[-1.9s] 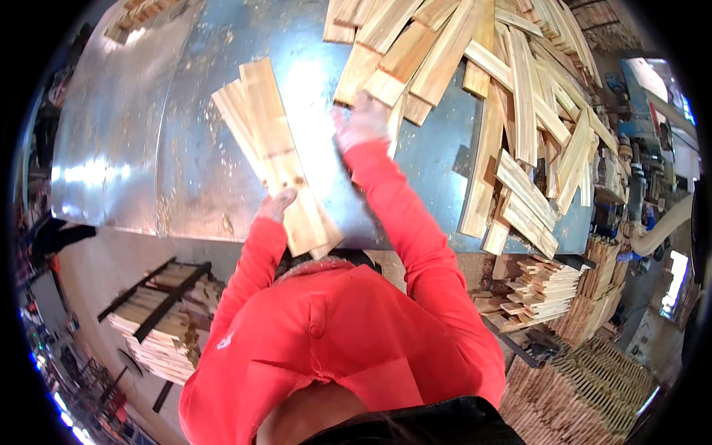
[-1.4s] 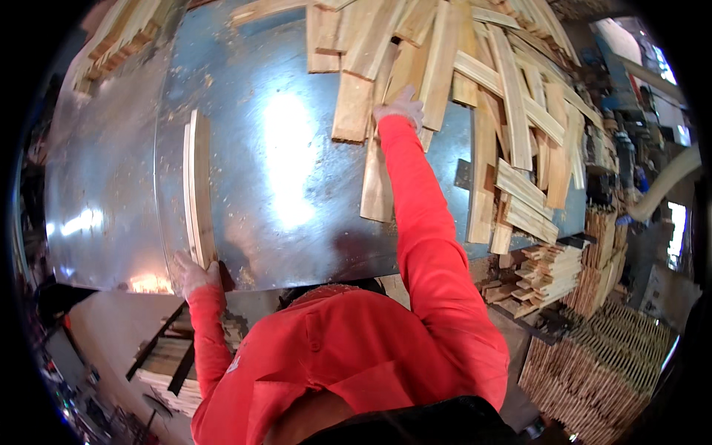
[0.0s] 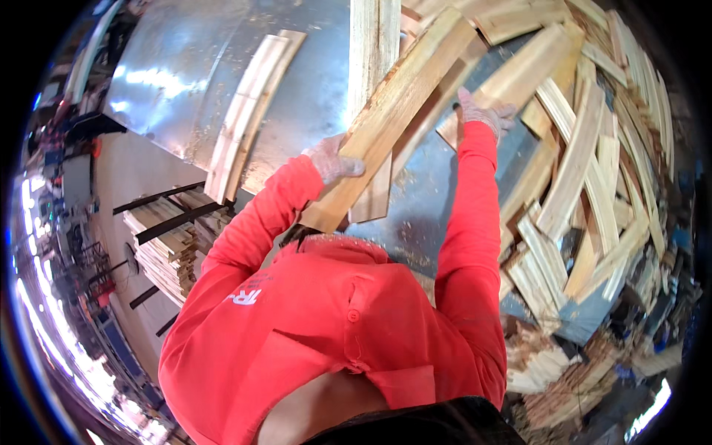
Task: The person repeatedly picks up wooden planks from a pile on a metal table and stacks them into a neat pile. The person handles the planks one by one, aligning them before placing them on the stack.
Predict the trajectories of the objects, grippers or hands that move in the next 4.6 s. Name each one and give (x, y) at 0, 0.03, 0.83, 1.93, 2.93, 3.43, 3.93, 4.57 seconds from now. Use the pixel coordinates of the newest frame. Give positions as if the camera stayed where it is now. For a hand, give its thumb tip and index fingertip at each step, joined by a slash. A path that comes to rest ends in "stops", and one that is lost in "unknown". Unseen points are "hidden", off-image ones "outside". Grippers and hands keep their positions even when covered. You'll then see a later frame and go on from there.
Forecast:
pair of pale wooden planks: (247, 111) (247, 111) (247, 111) (265, 107) (274, 94) stops
yellowish wooden plank: (389, 117) (383, 111) (270, 111) (265, 104) (181, 202) (249, 373) (263, 344) (262, 344)
light wooden plank: (514, 80) (510, 79) (393, 104) (393, 104) hidden hidden hidden hidden
left hand: (364, 164)/(362, 135) (353, 160)/(350, 132) (286, 110)/(284, 117) (273, 133)/(256, 114) (208, 210)/(226, 184) (262, 348)/(273, 353) (264, 326)/(285, 332) (261, 328)/(277, 329)
right hand: (469, 99)/(521, 113) (466, 95)/(520, 108) (350, 176)/(393, 142) (264, 185)/(291, 153) (318, 155)/(330, 128) (330, 141)/(334, 141) (323, 167)/(335, 153) (342, 178)/(353, 152)

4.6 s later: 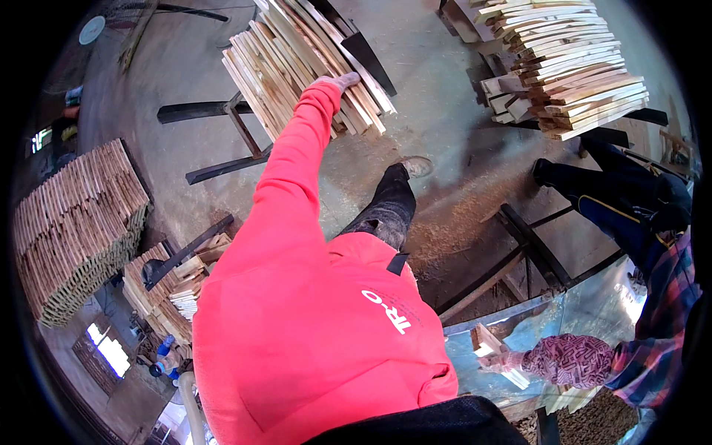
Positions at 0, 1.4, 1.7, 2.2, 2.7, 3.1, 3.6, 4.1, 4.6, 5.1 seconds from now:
short knotty wooden plank: hidden hidden hidden hidden (305, 291) (305, 291) (247, 265) (180, 228) (122, 167) (132, 104)
left hand: (360, 75)/(342, 83) (370, 60)/(337, 47) (396, 74)/(389, 49) (430, 374)/(445, 368) (375, 373)/(397, 365) (316, 312)/(321, 310) (299, 266)/(307, 262) (168, 235)/(172, 220) (113, 175)/(119, 164) (120, 110)/(126, 101)
right hand: (437, 333)/(443, 335) (424, 317)/(436, 314) (406, 346)/(414, 351) (394, 367)/(385, 369) (335, 327)/(320, 324) (318, 244)/(310, 230) (281, 206)/(284, 202) (215, 189)/(223, 178) (149, 93)/(156, 85) unknown

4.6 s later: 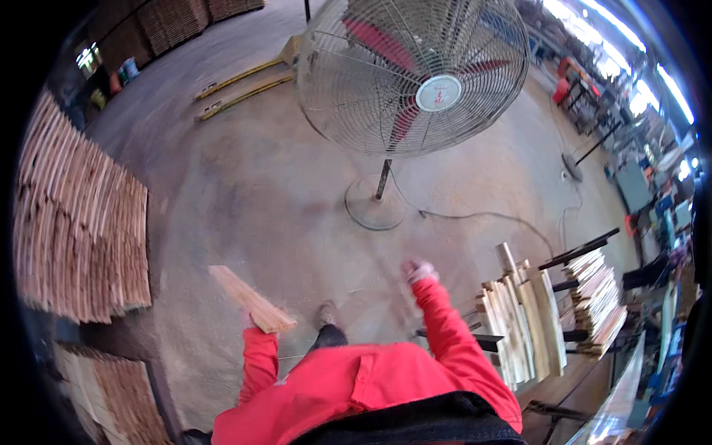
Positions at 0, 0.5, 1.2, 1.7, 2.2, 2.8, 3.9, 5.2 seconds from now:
short knotty wooden plank: (251, 298) (305, 218) (367, 315) (374, 285) (371, 338) outside outside outside
left hand: (245, 305)/(259, 295) (297, 217)/(307, 212) (364, 294)/(367, 287) (378, 268)/(379, 269) (368, 337)/(367, 324) outside outside outside
right hand: (403, 266)/(407, 262) (536, 113)/(531, 115) (443, 71)/(442, 76) (380, 62)/(378, 66) (297, 164)/(296, 165) (320, 435)/(313, 430) outside outside

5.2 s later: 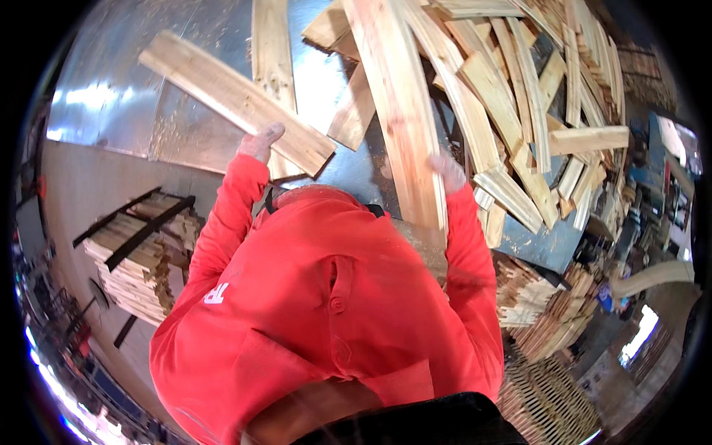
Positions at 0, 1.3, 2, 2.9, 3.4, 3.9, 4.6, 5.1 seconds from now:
wide pinkish wooden plank: (395, 111) (342, 69) outside outside stops
stack of wooden planks: hidden (185, 81) (182, 83) (182, 83) (182, 83) (182, 83) (192, 99) (218, 68)
small bunch of wooden planks: hidden hidden hidden outside (304, 44) (281, 62) (210, 91) hidden
pale wooden plank: hidden hidden hidden hidden (379, 50) (379, 50) (379, 50) (402, 42)
left hand: (276, 126)/(276, 125) (193, 143)/(162, 134) outside outside (297, 89)/(285, 77) (273, 74)/(291, 81) (185, 136)/(159, 132) (201, 128)/(171, 100)
right hand: (432, 156)/(400, 129) (352, 118)/(353, 101) (307, 41)/(322, 28) outside (385, 64)/(402, 69) (272, 101)/(306, 86) (216, 140)/(223, 127) (349, 95)/(401, 75)

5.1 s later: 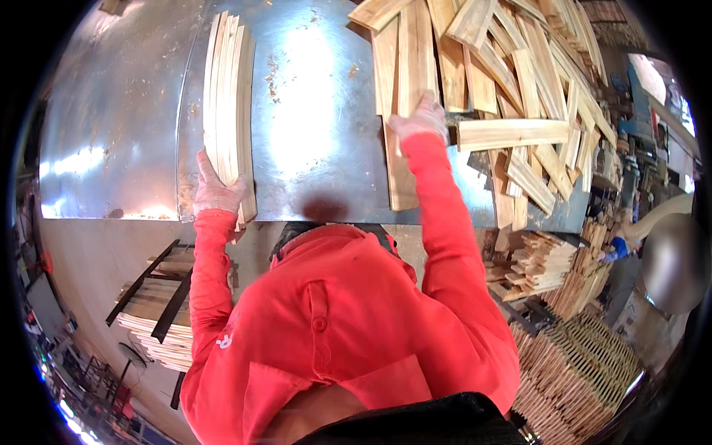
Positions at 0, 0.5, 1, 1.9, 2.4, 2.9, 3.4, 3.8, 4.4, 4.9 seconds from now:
stack of wooden planks: (228, 111) (236, 98) (230, 115) (240, 110) (246, 105) (245, 120) (179, 24) (170, 75) (159, 127) (164, 131)
pale wooden plank: (416, 61) (257, 97) hidden hidden hidden hidden hidden hidden hidden hidden
long wooden plank: (396, 145) (396, 145) (386, 130) (269, 113) (267, 109) (261, 106) hidden hidden hidden hidden
light brown wooden plank: hidden hidden (397, 70) (387, 54) (337, 102) hidden hidden hidden hidden hidden
left hand: (244, 179)/(199, 154) (260, 169)/(209, 146) (254, 169)/(206, 146) (263, 178)/(220, 148) (270, 178)/(222, 151) (229, 132)/(185, 124) (126, 7)/outside (133, 97)/(147, 84) (130, 158)/(133, 156) (123, 244)/(128, 243)
right hand: (394, 124)/(434, 98) (272, 182)/(275, 152) (386, 166)/(380, 141) (376, 99)/(406, 74) (349, 175)/(353, 162) (275, 96)/(290, 78) outside (155, 102)/(181, 69) (150, 181)/(168, 142) (158, 36)/(169, 7)

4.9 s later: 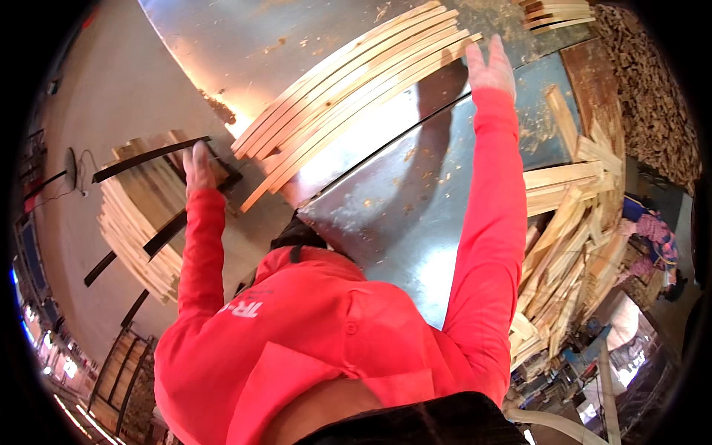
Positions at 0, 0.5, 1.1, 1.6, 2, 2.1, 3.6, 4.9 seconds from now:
stack of wooden planks: (347, 95) (345, 101) (343, 98) (327, 99) (306, 95) (317, 90) (347, 89) (349, 93)
pink-streaked wooden plank: hidden hidden hidden hidden (425, 150) (438, 157) hidden hidden
left hand: (200, 143)/(200, 138) (263, 175)/(257, 153) (251, 172)/(256, 162) (202, 176)/(228, 173) (322, 193)/(310, 139) (311, 175)/(299, 133) (302, 70)/(279, 63) (359, 129)/(340, 110)
right hand: (466, 47)/(496, 38) (447, 20)/(468, 14) (438, 21)/(445, 18) (430, 5)/(434, 2) (461, 144)/(437, 110) (449, 154)/(434, 129) (342, 144)/(351, 133) (346, 143)/(344, 130)

